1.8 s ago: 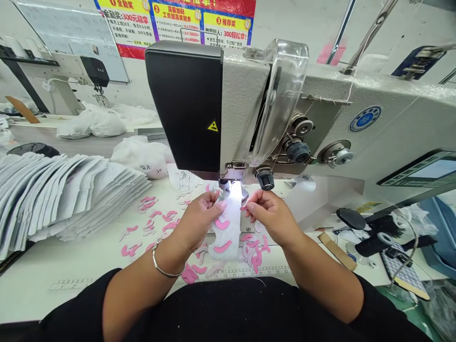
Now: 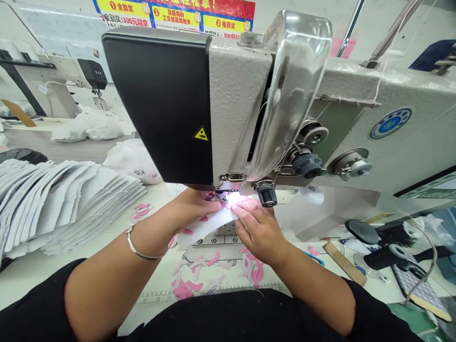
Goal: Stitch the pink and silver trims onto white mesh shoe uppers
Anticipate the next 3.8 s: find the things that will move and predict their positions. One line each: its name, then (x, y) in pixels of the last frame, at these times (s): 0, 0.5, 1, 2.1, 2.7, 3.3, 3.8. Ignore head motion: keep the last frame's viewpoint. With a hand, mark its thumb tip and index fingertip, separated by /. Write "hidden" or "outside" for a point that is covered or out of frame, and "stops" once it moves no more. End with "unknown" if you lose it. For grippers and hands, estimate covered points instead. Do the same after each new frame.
white mesh shoe upper: (214, 220) (217, 219) (215, 219) (231, 210) stops
left hand: (230, 205)/(227, 200) (226, 205)/(221, 202) (227, 206)/(222, 203) (223, 219)/(231, 210) stops

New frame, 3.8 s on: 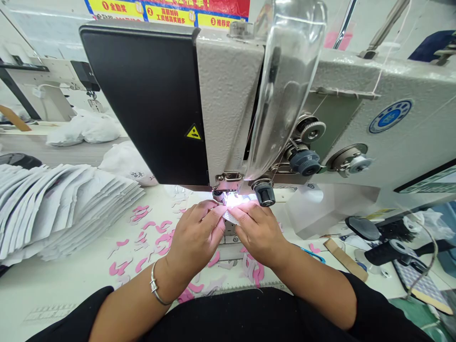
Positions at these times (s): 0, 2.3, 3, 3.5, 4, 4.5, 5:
white mesh shoe upper: (229, 211) (202, 186) (202, 186) (202, 186) (202, 186) (202, 186) hidden
white mesh shoe upper: hidden (171, 187) (164, 193) (152, 204) (183, 286) (254, 245) (262, 224)
left hand: (220, 219)/(227, 209) (167, 207)/(167, 209) unknown

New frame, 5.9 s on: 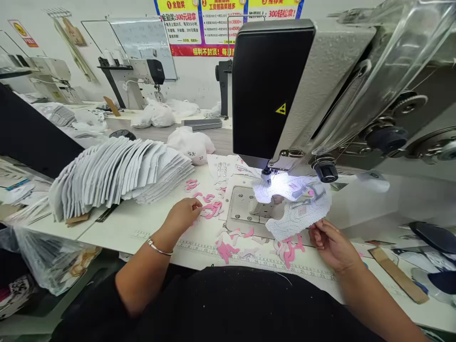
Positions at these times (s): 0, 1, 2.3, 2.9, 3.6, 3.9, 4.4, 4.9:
white mesh shoe upper: (299, 201) (300, 202) (304, 191) (293, 183) (287, 185) (287, 182) (287, 181) (283, 182)
curved pink trim: hidden (218, 205) (269, 215) (263, 188) (266, 193) (266, 191) (266, 191) (269, 188)
left hand: (200, 207)/(200, 209) (219, 213)/(218, 213) (262, 216)/(265, 207) (267, 184)/(259, 186) (267, 189)/(260, 191) (266, 190)/(259, 191) (272, 188)/(262, 185) (275, 185)/(265, 183)
right hand: (317, 221)/(315, 227) (312, 222)/(315, 230) (275, 215)/(280, 225) (279, 205)/(272, 195) (278, 202)/(273, 195) (277, 203)/(269, 195) (279, 203)/(271, 197) (282, 199)/(273, 195)

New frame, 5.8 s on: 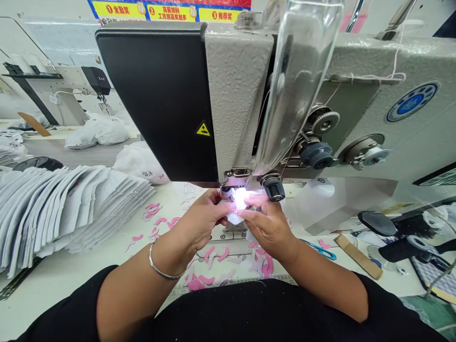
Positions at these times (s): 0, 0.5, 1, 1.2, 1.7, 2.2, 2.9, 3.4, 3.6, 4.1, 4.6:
white mesh shoe upper: (242, 200) (240, 202) (245, 200) (246, 200) (252, 216) (255, 218) (264, 207) (268, 215) (250, 219) (261, 206) (261, 205)
left hand: (239, 204)/(234, 200) (239, 203)/(229, 198) (237, 202)/(228, 195) (234, 202)/(225, 199) (232, 202)/(226, 204) (231, 202)/(230, 204) (233, 193)/(226, 201) (236, 235)/(228, 242) (234, 227)/(228, 234) (234, 202)/(227, 206) (228, 253)/(227, 255)
right hand: (249, 215)/(238, 214) (248, 210)/(237, 211) (247, 211)/(236, 206) (247, 211)/(235, 204) (247, 209)/(236, 202) (248, 211)/(234, 202) (247, 214)/(237, 202) (249, 211)/(238, 203) (252, 209)/(241, 201) (274, 239)/(263, 237) (260, 242)/(253, 239)

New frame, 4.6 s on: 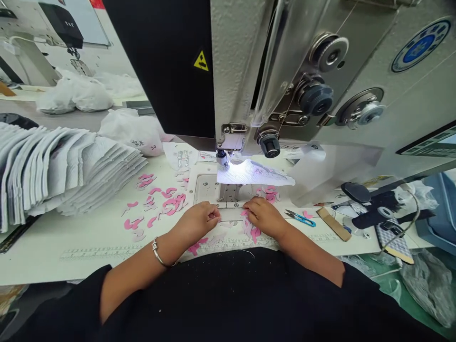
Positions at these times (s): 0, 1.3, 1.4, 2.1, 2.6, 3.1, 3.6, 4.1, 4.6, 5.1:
white mesh shoe upper: (253, 174) (253, 174) (253, 174) (245, 172) (242, 175) (241, 174) (240, 174) (237, 176) (235, 174) (234, 174)
curved pink trim: hidden (217, 211) (217, 214) (222, 173) (225, 179) (225, 177) (225, 177) (228, 175) (229, 172) hidden
left hand: (220, 218)/(218, 220) (227, 209)/(226, 208) (229, 213)/(229, 208) (222, 168)/(215, 172) (222, 174)/(215, 178) (224, 173)/(216, 178) (227, 172)/(217, 176) (231, 170)/(222, 173) (231, 168)/(226, 171) (229, 170)/(226, 172)
right hand: (249, 211)/(244, 208) (226, 213)/(224, 210) (224, 214)/(224, 216) (245, 188)/(240, 173) (241, 190)/(233, 178) (243, 190)/(230, 180) (242, 190)/(229, 179) (246, 189)/(232, 180) (246, 181)/(234, 176) (246, 182)/(233, 176)

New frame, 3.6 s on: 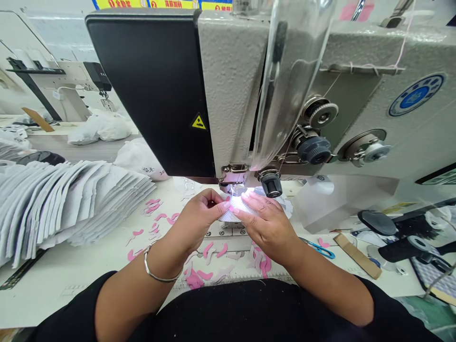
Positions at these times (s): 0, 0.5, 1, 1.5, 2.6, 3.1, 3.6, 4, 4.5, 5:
white mesh shoe upper: (246, 202) (243, 205) (241, 203) (240, 202) (242, 202) (244, 203) (244, 199) (244, 199) (241, 204) (248, 215)
curved pink trim: (230, 207) (233, 206) (234, 202) hidden hidden hidden hidden hidden (227, 208) (230, 244)
left hand: (231, 203)/(222, 206) (235, 200)/(227, 203) (236, 198)/(231, 200) (234, 200)/(231, 201) (231, 199)/(230, 200) (233, 198)/(230, 203) (231, 192)/(227, 200) (231, 192)/(226, 200) (231, 218)/(230, 218) (213, 189)/(211, 194)
right hand: (249, 220)/(234, 210) (252, 219)/(238, 210) (252, 212)/(239, 207) (252, 212)/(238, 206) (257, 214)/(236, 204) (250, 221)/(234, 203) (246, 211)/(236, 199) (247, 210)/(237, 198) (256, 210)/(238, 204) (257, 236)/(239, 235)

